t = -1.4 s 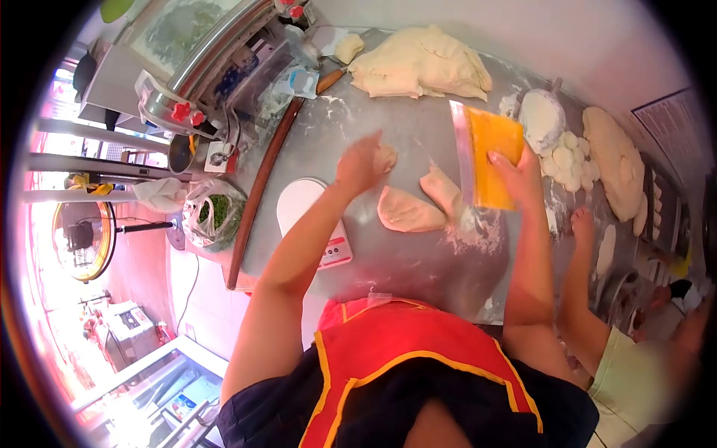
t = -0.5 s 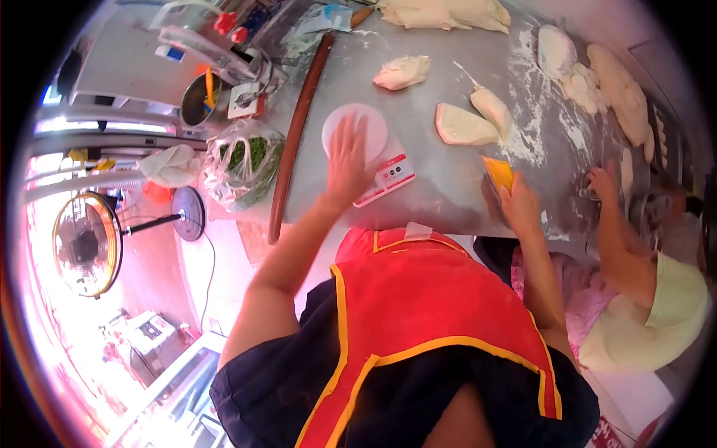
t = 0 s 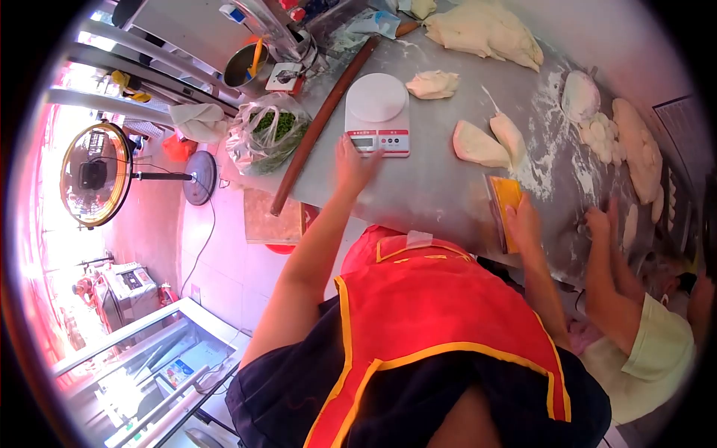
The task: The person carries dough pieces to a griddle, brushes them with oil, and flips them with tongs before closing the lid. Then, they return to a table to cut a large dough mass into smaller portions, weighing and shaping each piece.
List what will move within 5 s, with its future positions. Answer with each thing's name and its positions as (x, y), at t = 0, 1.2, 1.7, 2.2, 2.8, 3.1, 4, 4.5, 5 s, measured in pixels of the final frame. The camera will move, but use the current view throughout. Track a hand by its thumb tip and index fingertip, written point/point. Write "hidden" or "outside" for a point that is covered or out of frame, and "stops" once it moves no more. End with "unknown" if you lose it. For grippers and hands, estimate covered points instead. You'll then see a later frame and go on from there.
orange dough scraper: (505, 211) (533, 213) (488, 176) (483, 171) (482, 169) (482, 170) (487, 159) (453, 140) (450, 131)
rounded dough piece: (478, 146) (489, 154) (463, 170) (420, 140) (377, 95) (378, 93) (450, 157) (443, 154) (380, 91)
left hand: (380, 154)/(343, 132) (472, 166)/(483, 139) (463, 186)/(461, 152) (420, 145)/(411, 126) (358, 68)/(353, 67) (366, 82)/(352, 71) (448, 169)/(444, 141) (447, 166)/(440, 144) (384, 95)/(375, 77)
right hand: (510, 206)/(520, 200) (531, 224)/(540, 220) (485, 192)/(502, 175) (485, 176)/(500, 156) (483, 177)/(497, 158) (484, 176)/(496, 159) (489, 174)/(508, 148) (453, 162)/(467, 130) (451, 154)/(462, 121)

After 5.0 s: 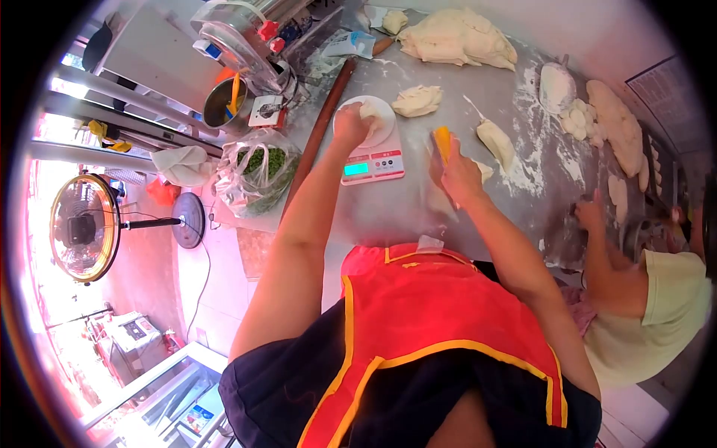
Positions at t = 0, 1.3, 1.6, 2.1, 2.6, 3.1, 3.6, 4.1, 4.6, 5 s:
orange dough scraper: (444, 148) (501, 192) (492, 195) (466, 192) (449, 176) (449, 169) (449, 168) (446, 178) (449, 181) (450, 183)
lumpy dough piece: (417, 101) (417, 101) (417, 101) (417, 101) (417, 101) (417, 101) (417, 101) (438, 118) (366, 116) (353, 107)
rounded dough piece: (369, 115) (371, 121) (371, 121) (371, 121) (371, 121) (369, 117) (380, 62) stops
left hand: (372, 119)/(359, 101) (380, 114)/(356, 93) (442, 149)/(448, 135) (442, 176)/(436, 163) (410, 140)/(414, 130) (377, 122)/(373, 109) (409, 76)/(406, 55) (437, 124)/(433, 107) (366, 123)/(364, 105) (347, 101)/(348, 92)
right hand: (448, 170)/(454, 136) (505, 205)/(525, 177) (496, 208)/(518, 180) (469, 204)/(485, 178) (447, 191)/(468, 160) (451, 193)/(464, 166) (450, 198)/(462, 169) (450, 192)/(464, 169) stops

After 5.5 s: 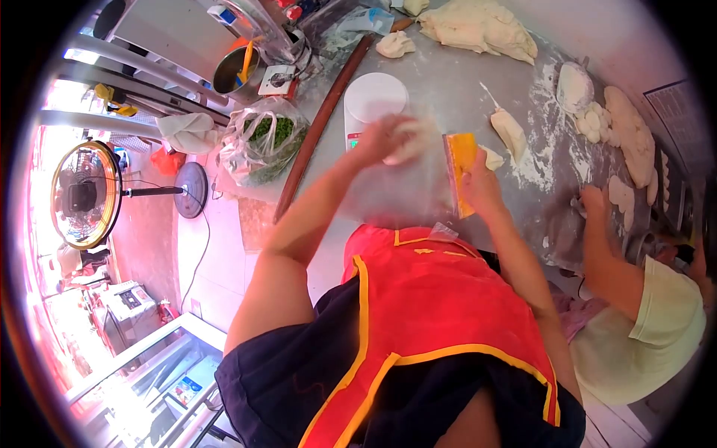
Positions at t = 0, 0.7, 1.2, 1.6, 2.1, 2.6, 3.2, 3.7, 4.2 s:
orange dough scraper: (460, 170) (459, 163) (459, 164) (489, 160) (442, 162) stops
lumpy dough piece: (410, 140) (429, 179) (429, 179) (436, 176) (429, 173) (380, 95) (374, 91) (373, 93) (384, 88)
left hand: (409, 137)/(412, 120) (409, 164)/(399, 141) (406, 161)/(401, 142) (441, 191)/(422, 158) (435, 186)/(423, 161) (390, 99)/(378, 83) (366, 69)/(355, 66) (381, 83)/(365, 72) (393, 94)/(376, 73)
right hand: (463, 173)/(477, 155) (466, 182)/(475, 158) (466, 182)/(474, 156) (495, 170)/(510, 139) (451, 189)/(458, 146) (446, 184)/(457, 144) stops

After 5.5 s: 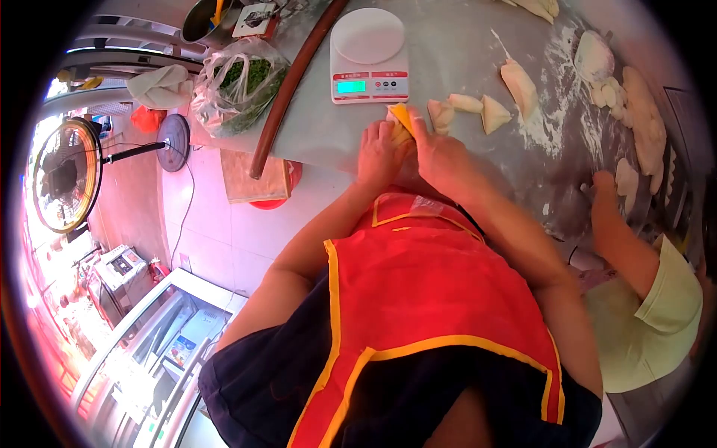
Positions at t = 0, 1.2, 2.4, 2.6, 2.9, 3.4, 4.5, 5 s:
orange dough scraper: (402, 119) (526, 179) (499, 155) (497, 150) (479, 124) (470, 104) (470, 115) (468, 108)
lumpy dough piece: (397, 130) (377, 33) stops
tiny dough bit: hidden hidden hidden hidden hidden (437, 66) (309, 16) (314, 17)
left hand: (407, 145)/(393, 125) (339, 30)/(329, 23) (433, 109)/(436, 96) (450, 100)/(449, 89) (453, 101)/(447, 95) (441, 69)/(435, 66) (313, 32)/(311, 34) (310, 20)/(305, 19)
right hand: (424, 149)/(416, 112) (527, 187)/(551, 166) (503, 169)/(524, 145) (498, 166)/(522, 139) (485, 153)/(503, 115) (476, 127)/(492, 93) stops

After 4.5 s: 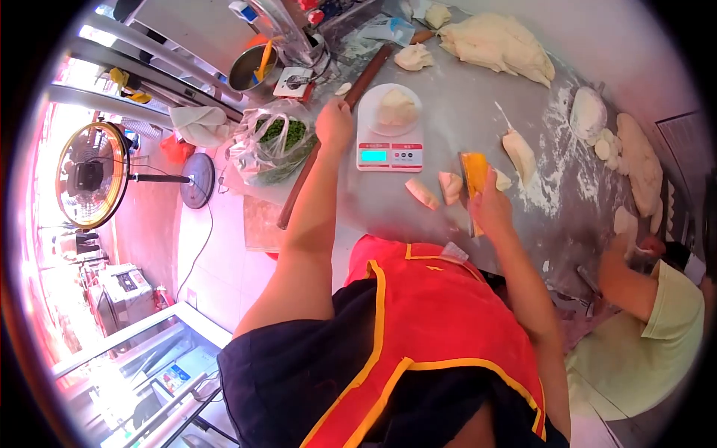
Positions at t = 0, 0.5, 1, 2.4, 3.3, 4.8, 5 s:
orange dough scraper: (474, 184) (472, 177) (471, 172) (525, 234) (522, 236) stops
lumpy dough piece: (397, 109) (397, 109) (397, 109) (397, 109) (453, 65) (456, 88) (456, 88)
bunch of small dough chunks: (466, 183) (466, 183) (466, 183) (466, 183) (466, 183) (457, 171) (437, 159)
tiny dough bit: (343, 88) (345, 87) (380, 88) hidden hidden hidden hidden
left hand: (346, 104)/(344, 105) (342, 90)/(338, 89) (381, 88)/(377, 91) (388, 89)/(381, 76) (464, 73)/(454, 57) (460, 180)/(456, 158) (439, 158)/(434, 145)
right hand: (478, 194)/(489, 164) (476, 194)/(490, 165) (474, 193)/(488, 165) (526, 243)/(548, 226) (524, 244)/(543, 228) stops

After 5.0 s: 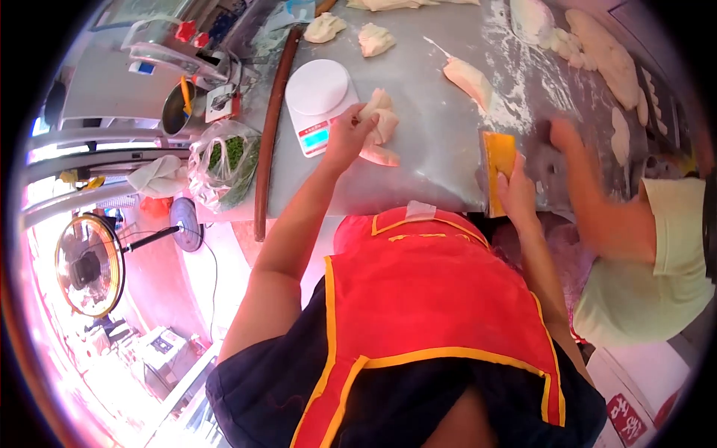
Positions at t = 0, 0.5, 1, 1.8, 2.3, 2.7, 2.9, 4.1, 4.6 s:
orange dough scraper: (499, 169) (498, 169) (496, 170) (492, 167) (431, 152) (423, 146) (414, 141) (424, 128) (517, 134)
bunch of small dough chunks: (379, 116) (321, 75) (318, 78) (314, 81) (314, 81) (314, 81) (314, 81) (323, 64) (452, 19)
oblong dough strip: (380, 156) (380, 156) (380, 156) (422, 123) (414, 124) (420, 121) stops
left hand: (375, 116)/(367, 105) (323, 90)/(310, 67) (326, 96)/(314, 75) (422, 134)/(414, 116) (407, 135)/(399, 125) (401, 137)/(395, 129) (399, 136)/(395, 129) (329, 65)/(320, 54) (461, 48)/(459, 20)
right hand: (502, 175)/(516, 151) (500, 174)/(514, 150) (499, 175)/(512, 152) (495, 172)/(508, 147) (446, 169)/(450, 130) (439, 169)/(437, 129) (432, 166)/(427, 125) (443, 153)/(443, 120) (526, 148)/(542, 126)

